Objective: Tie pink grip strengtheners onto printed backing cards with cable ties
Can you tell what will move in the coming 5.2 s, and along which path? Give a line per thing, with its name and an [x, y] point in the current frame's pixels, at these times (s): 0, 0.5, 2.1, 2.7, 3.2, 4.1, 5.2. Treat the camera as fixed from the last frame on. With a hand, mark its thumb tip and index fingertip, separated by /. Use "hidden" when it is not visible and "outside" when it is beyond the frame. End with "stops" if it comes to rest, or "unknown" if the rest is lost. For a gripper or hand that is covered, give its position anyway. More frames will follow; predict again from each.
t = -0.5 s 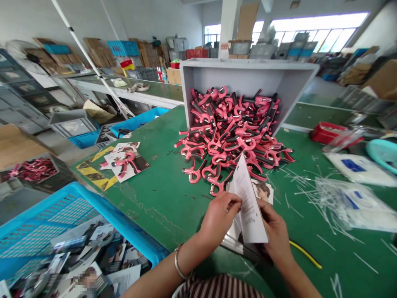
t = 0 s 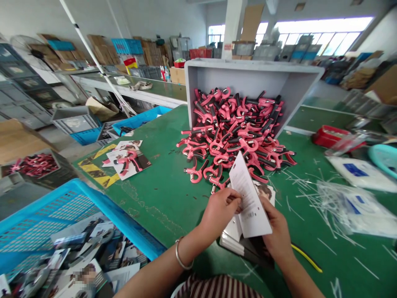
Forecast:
printed backing card: [249, 199] [240, 197] [223, 204] [226, 211] [239, 213] [256, 227] [250, 219]
white cable tie: hidden hidden hidden hidden hidden [312, 262] [289, 205]
left hand: [240, 200]/[242, 201] [234, 194]/[241, 197] [219, 200]/[219, 193] [224, 205]/[219, 198] [233, 207]/[230, 203] [280, 241]/[282, 232] [225, 201]/[224, 201]
right hand: [252, 207]/[246, 195] [248, 201]/[242, 197] [230, 204]/[224, 203] [283, 209]/[278, 202] [303, 178]/[306, 174] [299, 232]/[294, 240] [277, 205]/[274, 204]

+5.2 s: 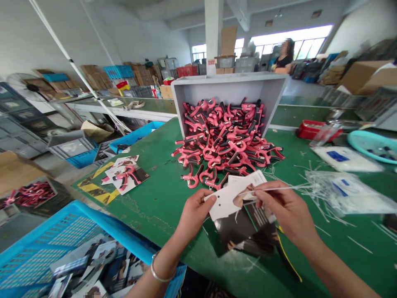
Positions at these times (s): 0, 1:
printed backing card: [239, 209] [258, 245]
left hand: [217, 196]/[216, 198] [240, 216]/[237, 209]
right hand: [258, 191]/[257, 191] [245, 206]/[245, 209]

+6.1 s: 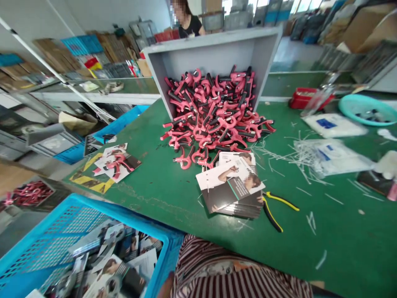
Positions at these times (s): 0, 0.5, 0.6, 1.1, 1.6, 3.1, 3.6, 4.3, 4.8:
white cable tie: hidden [217, 210] [219, 208] [224, 199] [227, 192] hidden hidden hidden hidden

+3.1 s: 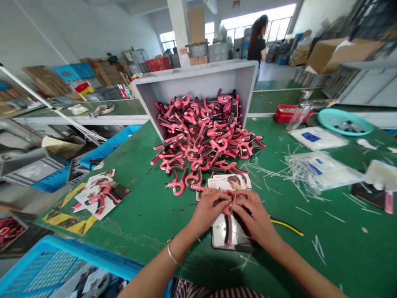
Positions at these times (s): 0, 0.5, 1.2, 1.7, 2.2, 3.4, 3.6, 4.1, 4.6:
printed backing card: [232, 215] [232, 216] [232, 216] [230, 215] [229, 207] stops
white cable tie: [233, 201] [231, 204] [230, 205] [229, 204] stops
left hand: [231, 203]/[233, 202] [231, 202]/[233, 201] [230, 201]/[233, 201] [230, 201]/[231, 204] [230, 217]/[233, 219] [209, 223]/[215, 221] [218, 223]/[220, 221] [218, 225]/[220, 227] [219, 226]/[220, 229]
right hand: [234, 205]/[232, 209] [233, 212]/[228, 212] [233, 213]/[230, 216] [232, 209]/[229, 212] [233, 203]/[229, 193] [224, 226]/[224, 230] [222, 222]/[222, 223] [226, 226]/[228, 229] [225, 225]/[227, 229]

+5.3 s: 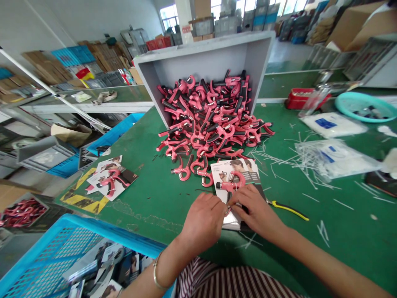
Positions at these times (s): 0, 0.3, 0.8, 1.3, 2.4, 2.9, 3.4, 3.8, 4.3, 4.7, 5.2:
printed backing card: [234, 191] [234, 178] [236, 180] [239, 179] [233, 191] [236, 186] [225, 176] [217, 168] [206, 162] [217, 173] [165, 159]
pink and black grip strengthener: [233, 186] [232, 170] [232, 173] [236, 173] [230, 187] [234, 184] [223, 174] [215, 167] [210, 167] [218, 173] [172, 161]
yellow-handled cutting pliers: [280, 208] [280, 208] [280, 208] [280, 208] [340, 233] [266, 202] [261, 196] [266, 217] [247, 210] [245, 224] [274, 225]
white cable tie: [228, 207] [227, 198] [225, 186] hidden hidden hidden hidden hidden hidden [228, 210] hidden
left hand: [225, 208]/[224, 213] [222, 183]/[222, 187] [225, 187]/[226, 186] [220, 189]/[219, 184] [237, 194]/[228, 182] [231, 195]/[227, 181] unknown
right hand: [231, 205]/[230, 208] [226, 186]/[228, 188] [227, 187]/[228, 189] [252, 192]/[249, 194] [322, 252]/[292, 225] [275, 206]/[260, 183] [268, 199]/[257, 184] [267, 229]/[252, 206] [246, 218]/[243, 191] [248, 230]/[241, 227] unknown

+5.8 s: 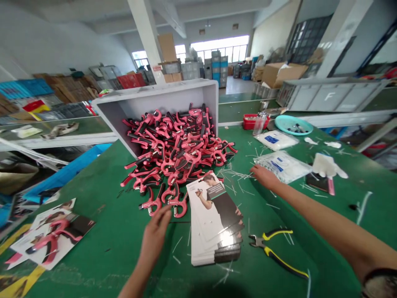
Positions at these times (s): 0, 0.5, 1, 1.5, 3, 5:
printed backing card: [214, 209] [205, 202] [190, 231] [183, 235] [173, 234] [170, 230]
white cable tie: hidden [248, 152] [217, 203] [196, 215] [194, 216] hidden
left hand: [169, 210]/[168, 204] [195, 212]/[190, 200] [184, 235]/[185, 223] [174, 233]/[179, 227] [173, 226]/[178, 232] unknown
right hand: [254, 174]/[252, 175] [249, 154]/[249, 158] [214, 205]/[214, 204] [193, 217]/[193, 219] [191, 215]/[189, 214] [186, 217]/[179, 224]

